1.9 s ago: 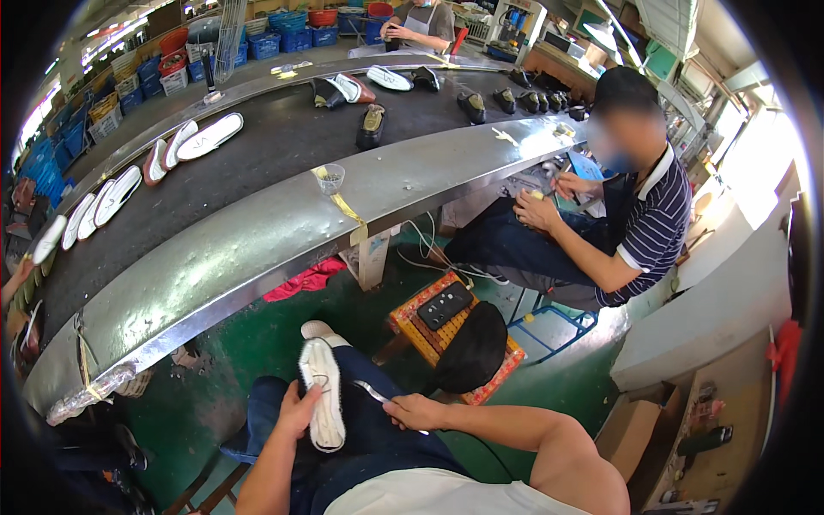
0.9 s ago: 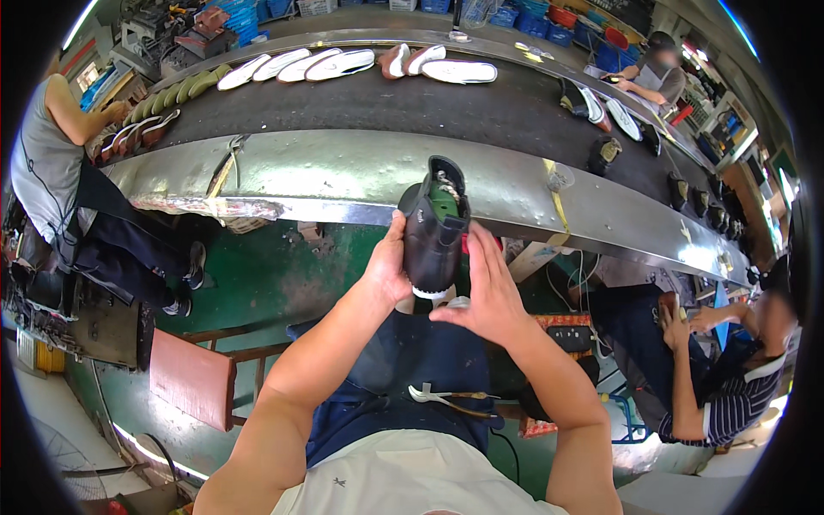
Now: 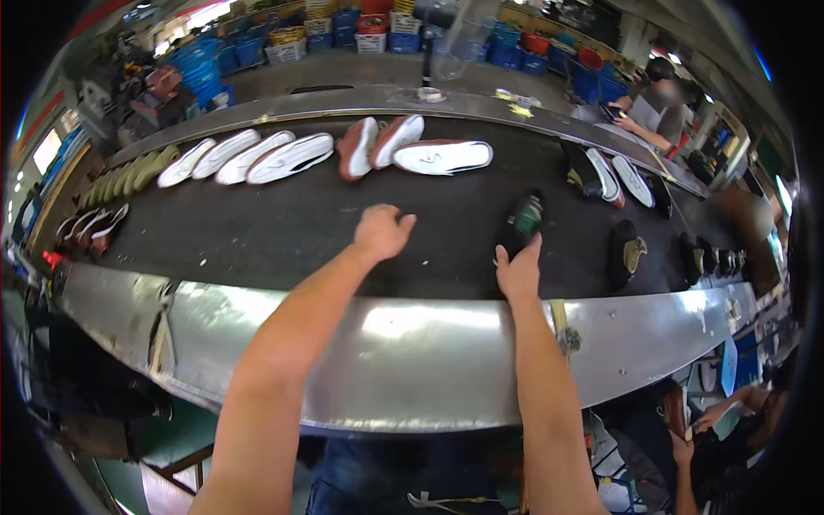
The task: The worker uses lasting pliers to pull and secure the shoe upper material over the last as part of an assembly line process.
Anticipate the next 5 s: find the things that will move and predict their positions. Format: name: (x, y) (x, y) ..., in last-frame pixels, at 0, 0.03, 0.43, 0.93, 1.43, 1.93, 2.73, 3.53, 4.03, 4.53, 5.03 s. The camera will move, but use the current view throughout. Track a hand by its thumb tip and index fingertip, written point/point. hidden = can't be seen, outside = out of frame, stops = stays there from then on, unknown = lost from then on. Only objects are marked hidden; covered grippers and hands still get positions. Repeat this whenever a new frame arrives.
black leather shoe on a green last: (521, 224) (527, 228) (531, 213) (533, 211) (541, 225) (549, 284) stops
metal lasting pliers: (444, 502) (444, 502) (444, 502) (444, 502) (444, 502) (444, 502) (448, 495) (429, 466) (454, 469) outside outside
brown shoe with white insole: (443, 157) (443, 157) (452, 158) (456, 160) (397, 297) (306, 400) outside outside outside outside outside
brown shoe with white insole: (397, 140) (397, 140) (397, 140) (414, 142) (321, 256) (231, 312) stops
left hand: (415, 222)/(398, 218) (410, 215)/(395, 211) (418, 163)/(394, 143) (440, 170)/(404, 162) (325, 317)/(298, 303) (333, 361)/(307, 304) (386, 511)/(376, 474) (380, 500)/(384, 463) (412, 467)/(407, 449) (398, 512)/(373, 478) outside
right hand: (501, 245)/(541, 233) (502, 247)/(539, 241) (491, 248)/(531, 239) (488, 245)/(527, 237) (498, 250)/(540, 240) outside outside (427, 505)/(427, 498) (438, 509)/(430, 506) outside (433, 514)/outside

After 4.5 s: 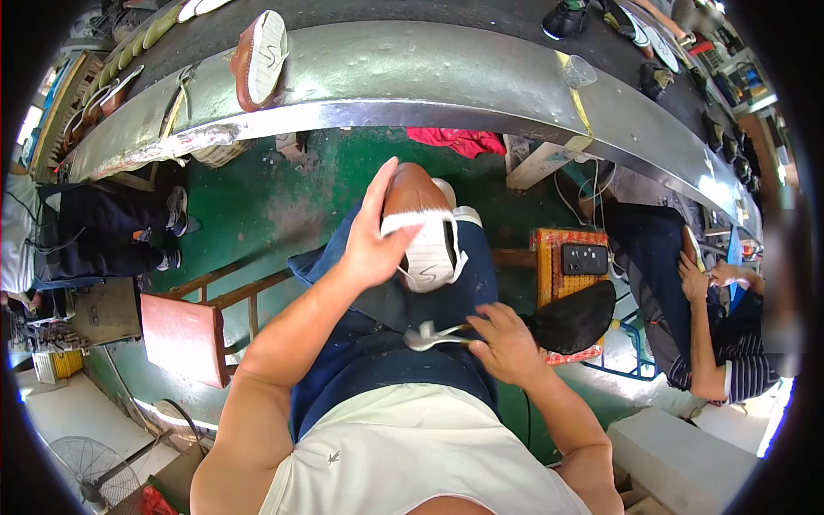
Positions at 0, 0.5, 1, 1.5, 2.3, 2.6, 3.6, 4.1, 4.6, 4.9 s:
metal lasting pliers: (444, 339) (440, 338) (434, 337) (427, 335) (427, 335) (431, 336) (439, 339) (474, 320) (450, 298) (448, 307)
brown shoe with white insole: (421, 229) (436, 292) (438, 300) (438, 286) (424, 275) (419, 269) (428, 237) (428, 277) (436, 277) (437, 269)
left hand: (418, 229)/(394, 168) (426, 285)/(439, 251) (425, 263)/(447, 271) (428, 240)/(449, 258) (429, 312)/(423, 262) (433, 317)/(423, 273) (430, 250)/(412, 201) (405, 279)/(416, 266) (419, 300)/(411, 260) (405, 266)/(407, 259)
right hand: (478, 320)/(475, 309) (454, 273)/(429, 281) (458, 284)/(438, 296) (456, 304)/(466, 286) (432, 308)/(441, 259) (437, 310)/(439, 269) (460, 357)/(457, 326) (474, 344)/(474, 336) (468, 315)/(465, 293) (457, 327)/(459, 304)

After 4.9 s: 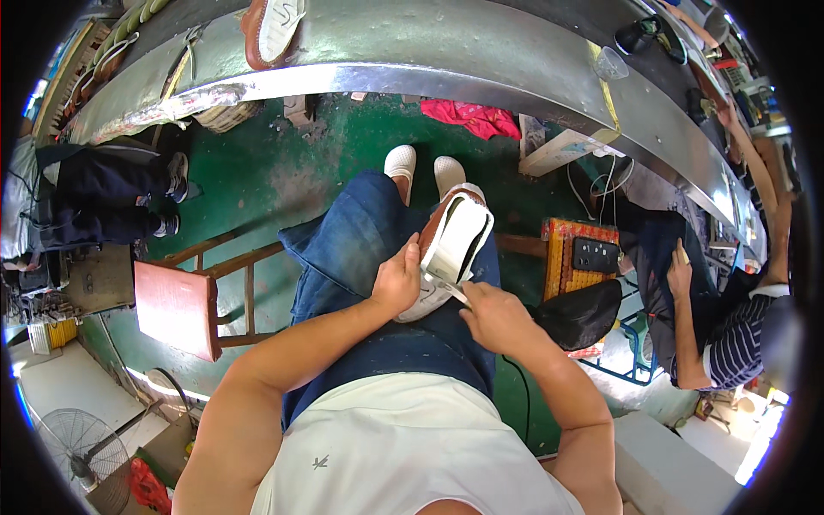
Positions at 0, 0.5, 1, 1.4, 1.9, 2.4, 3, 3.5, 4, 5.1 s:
metal lasting pliers: (456, 292) (467, 278) (481, 256) (492, 250) (488, 268) (467, 261) (456, 284) (523, 207) (521, 304) (466, 276)
brown shoe with white insole: (445, 251) (450, 255) (453, 255) (447, 255) (426, 251) (425, 256) (407, 257) (455, 270) (424, 231) (439, 272)
left hand: (413, 245)/(414, 237) (430, 268)/(437, 234) (433, 268)/(432, 228) (434, 273)/(451, 239) (457, 207)/(454, 177) (434, 226)/(446, 188) (416, 207)/(418, 186) (414, 320)/(412, 264) (442, 163)/(431, 149) (413, 254)/(420, 242)
right hand: (463, 314)/(467, 289) (471, 303)/(480, 296) (487, 278)/(494, 261) (495, 277)/(501, 271) (477, 285)/(475, 281) (451, 277)/(446, 273) (459, 304)/(465, 295) (489, 251)/(501, 217) (507, 310)/(500, 294) (471, 306)/(483, 298)

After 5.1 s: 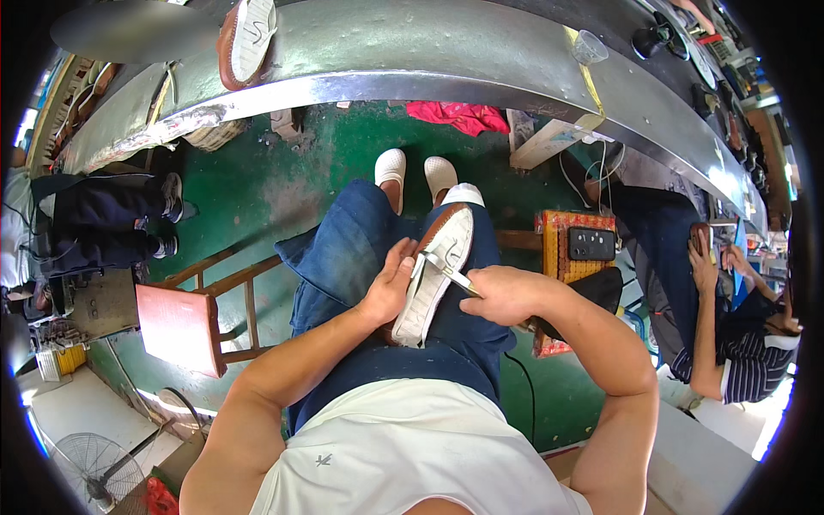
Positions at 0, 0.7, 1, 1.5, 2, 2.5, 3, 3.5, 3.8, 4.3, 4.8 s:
metal lasting pliers: (456, 277) (456, 283) (471, 287) (462, 256) (440, 302) (449, 319) (432, 325) (424, 320) (436, 333) (430, 311) (469, 284)
brown shoe with white insole: (431, 274) (429, 268) (429, 270) (432, 274) (429, 275) (429, 276) (423, 275) (422, 274) (426, 280) (426, 274) outside
left hand: (404, 259)/(410, 245) (433, 257)/(427, 235) (438, 251)/(433, 240) (444, 260)/(435, 248) (449, 259)/(445, 250) (431, 285)/(426, 244) (427, 283)/(416, 243) (425, 276)/(417, 243) (423, 296)/(408, 254) (408, 316)/(394, 258) outside
right hand: (463, 306)/(477, 297) (444, 299)/(446, 307) (470, 298)/(461, 310) (467, 266)/(477, 278) (458, 321)/(464, 304) (453, 338)/(462, 329) (448, 341)/(456, 328) (430, 338)/(443, 335) (445, 348)/(458, 351) (443, 324)/(453, 329) (476, 285)/(461, 302)

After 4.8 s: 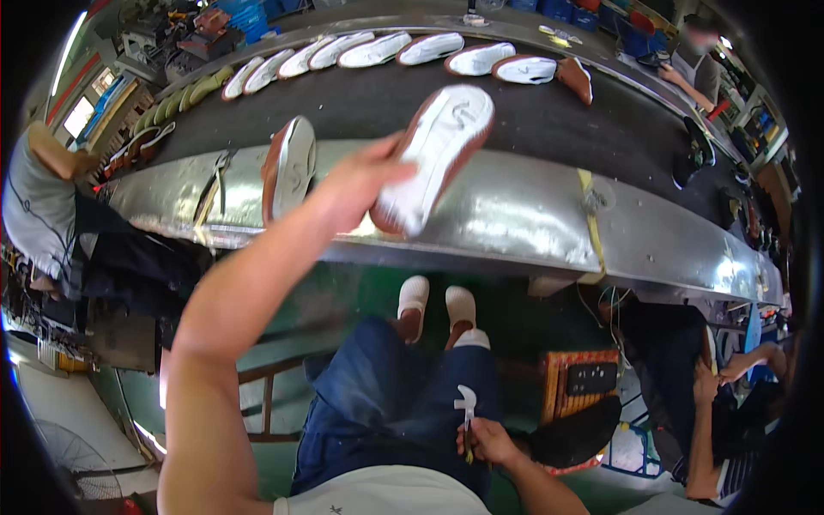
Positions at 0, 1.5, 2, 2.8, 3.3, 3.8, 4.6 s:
metal lasting pliers: (467, 417) (453, 429) (429, 404) (425, 369) (432, 413) (485, 417) (448, 419)
brown shoe with white insole: (434, 158) (410, 127) stops
brown shoe with white insole: (288, 170) (407, 392) (406, 398) (408, 395) (413, 388) (443, 387) (442, 386)
left hand: (418, 170)/(418, 145) (398, 380)/(402, 337) (389, 377)/(394, 345) (387, 362)/(392, 339) (375, 401)/(379, 373) (410, 424)/(415, 380) (405, 383)/(412, 375)
right hand: (473, 419)/(458, 432) (445, 451)/(444, 438) (423, 426)/(418, 424) (413, 400)/(426, 400) (417, 409)/(429, 400) (476, 442)/(482, 428) (451, 436)/(461, 425)

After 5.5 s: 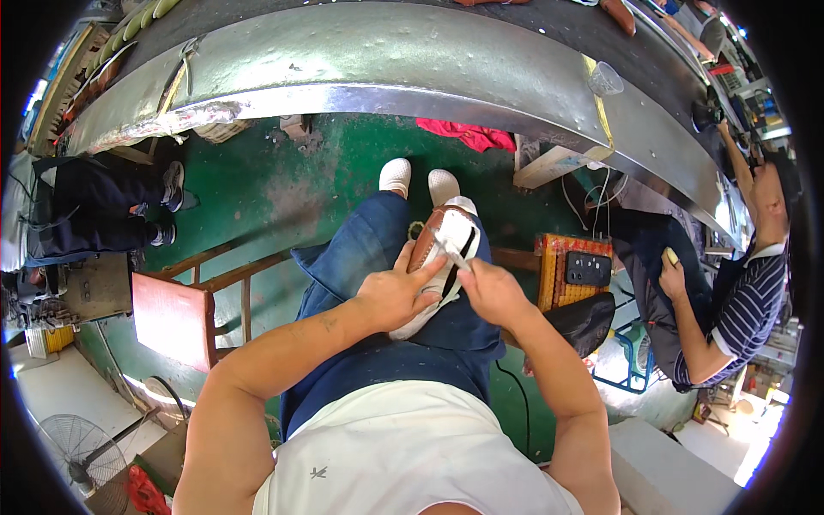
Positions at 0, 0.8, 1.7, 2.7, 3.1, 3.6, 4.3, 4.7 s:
metal lasting pliers: (456, 257) (504, 302) (455, 293) (469, 261) (455, 317) (460, 328) (468, 333) (513, 277)
brown shoe with white insole: (436, 268) (440, 254) (430, 284) (432, 283) (433, 284) (434, 286) (432, 275) (451, 278)
left hand: (427, 294)/(433, 254) (457, 239)/(437, 186) (417, 255)/(423, 249) (452, 273)/(436, 254) (455, 273)/(444, 256) (438, 296)/(428, 251) (410, 308)/(402, 263) (430, 310)/(423, 265)
right hand: (463, 271)/(473, 271) (492, 320)/(488, 310) (463, 321)/(471, 322) (478, 276)/(485, 292) (470, 341)/(472, 319) (466, 353)/(474, 346) (471, 350)/(466, 355) (514, 290)/(502, 302)

